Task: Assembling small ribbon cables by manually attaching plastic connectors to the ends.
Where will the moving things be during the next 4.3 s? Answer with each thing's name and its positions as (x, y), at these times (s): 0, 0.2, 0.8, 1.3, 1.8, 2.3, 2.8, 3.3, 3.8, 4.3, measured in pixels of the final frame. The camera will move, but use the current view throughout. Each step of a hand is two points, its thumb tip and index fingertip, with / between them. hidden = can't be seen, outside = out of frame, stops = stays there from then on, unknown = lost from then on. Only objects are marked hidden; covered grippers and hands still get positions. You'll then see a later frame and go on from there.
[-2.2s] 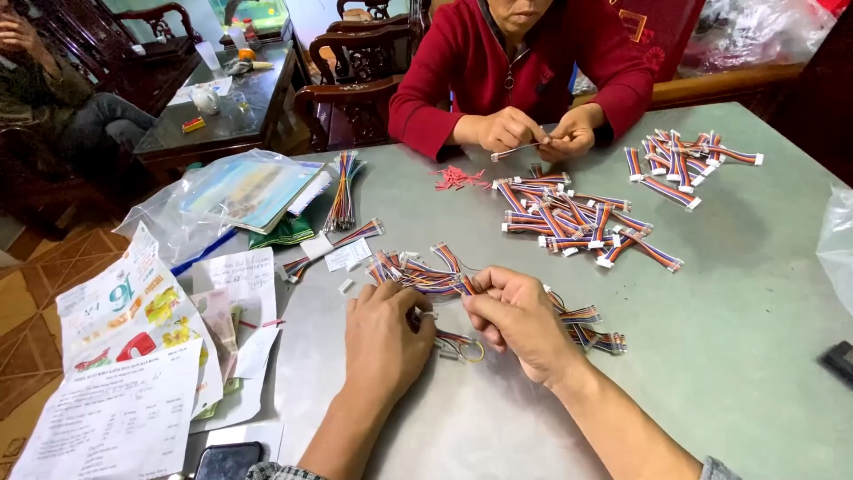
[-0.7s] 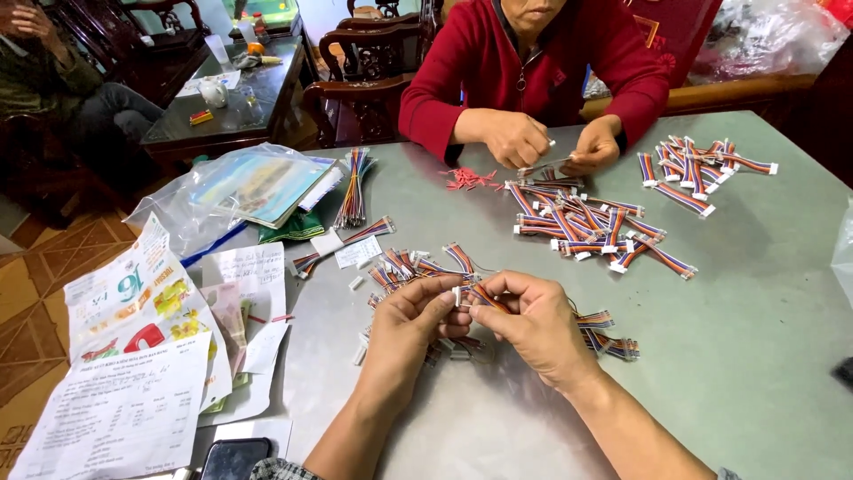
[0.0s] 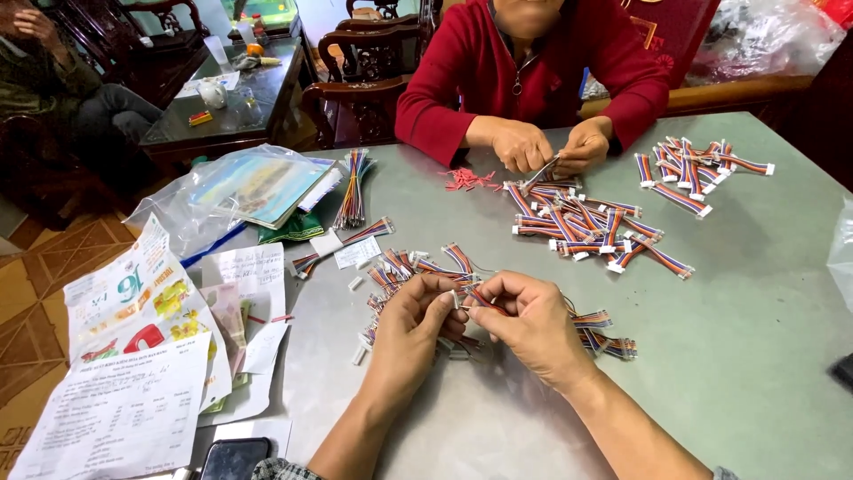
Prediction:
left hand: (448, 294)/(458, 291) (448, 294)/(458, 290) (456, 299)/(465, 292) (448, 296)/(463, 295) (459, 295)/(463, 303) (462, 307)/(468, 287) (463, 308)/(471, 289) (455, 299)/(463, 294) (460, 296)/(465, 301) (465, 301)/(469, 306)

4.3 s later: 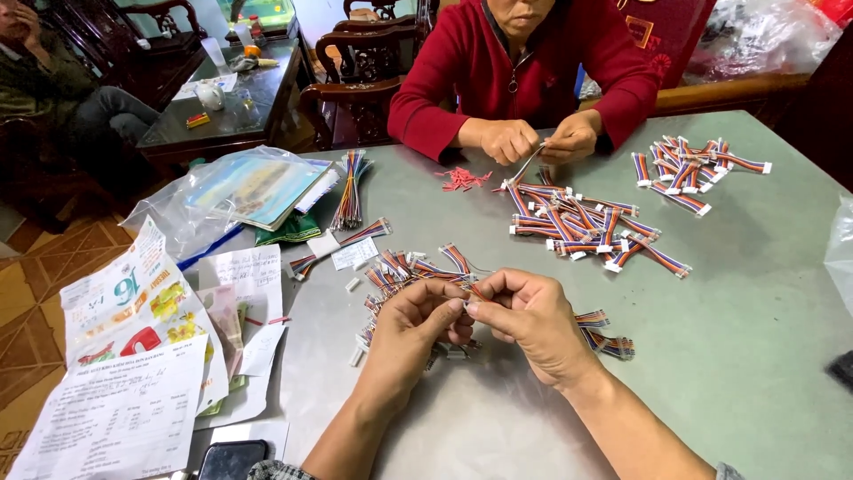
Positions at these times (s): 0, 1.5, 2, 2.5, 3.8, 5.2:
left hand: (462, 301)/(466, 306) (460, 297)/(465, 303) (459, 307)/(467, 290) (461, 303)/(463, 298) (460, 308)/(468, 290) (458, 307)/(474, 288)
right hand: (467, 306)/(474, 304) (467, 308)/(476, 306) (472, 313)/(490, 310) (470, 310)/(480, 311) stops

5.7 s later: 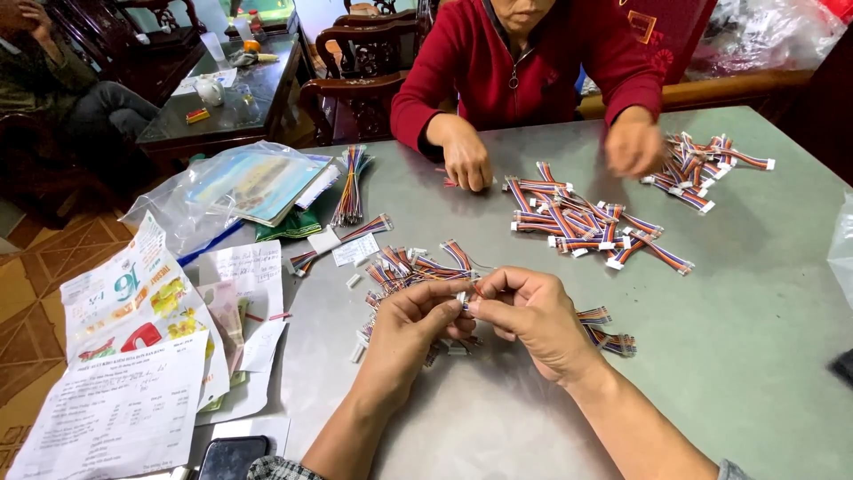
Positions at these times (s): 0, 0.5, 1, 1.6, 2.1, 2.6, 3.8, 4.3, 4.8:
left hand: (460, 303)/(474, 287) (459, 294)/(468, 297) (460, 294)/(468, 300) (460, 305)/(474, 287) (457, 303)/(470, 295) (460, 292)/(464, 303) (459, 301)/(475, 285) stops

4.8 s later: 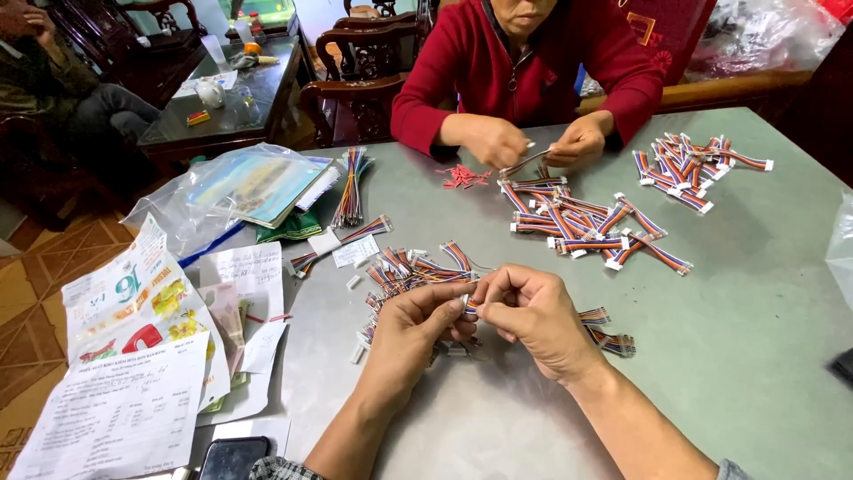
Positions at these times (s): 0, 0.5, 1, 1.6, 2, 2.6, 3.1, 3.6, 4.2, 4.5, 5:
multicolored ribbon cable: (473, 308) (473, 309) (538, 297) hidden hidden hidden hidden hidden hidden hidden hidden
small white plastic connector: (464, 303) (464, 304) (510, 300) hidden hidden hidden hidden hidden hidden hidden hidden
multicolored ribbon cable: hidden hidden (453, 287) (453, 287) (461, 281) (454, 287) (479, 267) (468, 275) (485, 280) (490, 282) (478, 276)
left hand: (462, 304)/(478, 287) (462, 301)/(476, 288) (429, 277)/(436, 278) (402, 283)/(408, 286) (404, 299)/(409, 286) (436, 302)/(436, 291) (429, 278)/(431, 279) (462, 305)/(465, 313) (469, 307)/(460, 325) (477, 309)/(471, 325) (469, 303)/(468, 321)
right hand: (478, 310)/(490, 312) (476, 314)/(490, 316) (519, 303)/(521, 297) (475, 307)/(467, 286) (491, 283)/(486, 281) (477, 294)/(465, 288) (481, 289)/(473, 275) (467, 290)/(464, 304) (466, 289)/(469, 301) (479, 276)/(486, 292) (467, 286)/(466, 294)

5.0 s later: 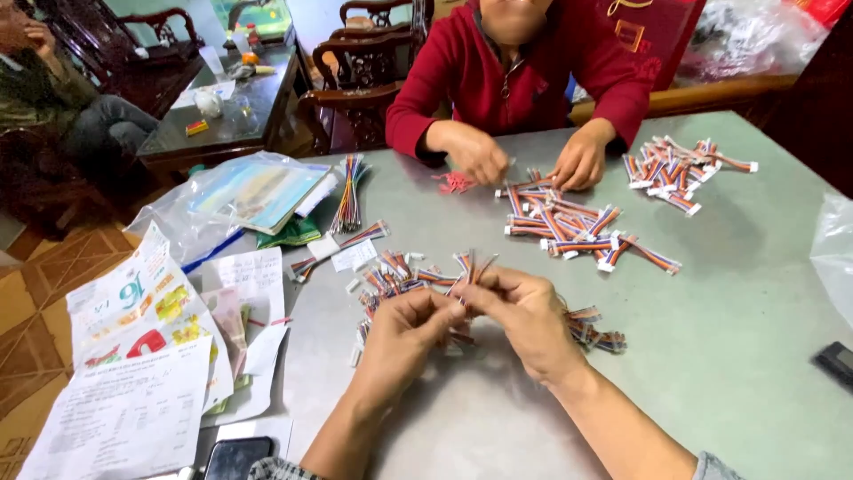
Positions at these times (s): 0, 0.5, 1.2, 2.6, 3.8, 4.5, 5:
multicolored ribbon cable: (471, 280) (484, 289) (467, 288) (459, 290) (465, 290) (465, 300) (464, 290)
left hand: (462, 307)/(461, 324) (432, 345)/(435, 333) (446, 313)/(443, 306) (440, 299)/(444, 289) (439, 299)/(442, 289) (448, 305)/(450, 294) (452, 300)/(454, 292)
right hand: (460, 290)/(460, 298) (475, 283)/(470, 286) (472, 304)/(481, 305) (462, 305)/(465, 305) (461, 306)/(459, 300) (454, 314)/(461, 312) (457, 302)/(456, 301)

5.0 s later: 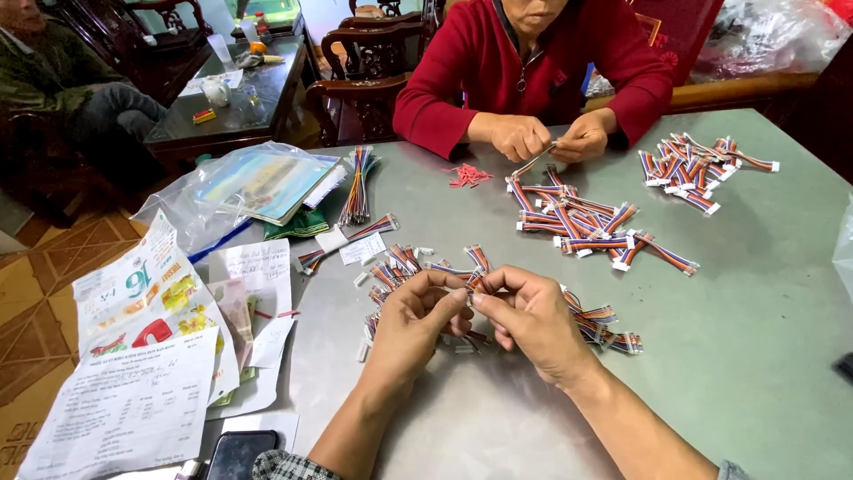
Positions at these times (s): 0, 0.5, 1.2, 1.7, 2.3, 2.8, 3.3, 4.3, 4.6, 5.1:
right hand: (470, 296)/(469, 295) (478, 302)/(487, 299) (473, 306)/(484, 303) (472, 302)/(477, 307) (475, 297)/(478, 302) (471, 299)/(478, 299) (476, 301)/(482, 304) (472, 300)/(475, 302) stops

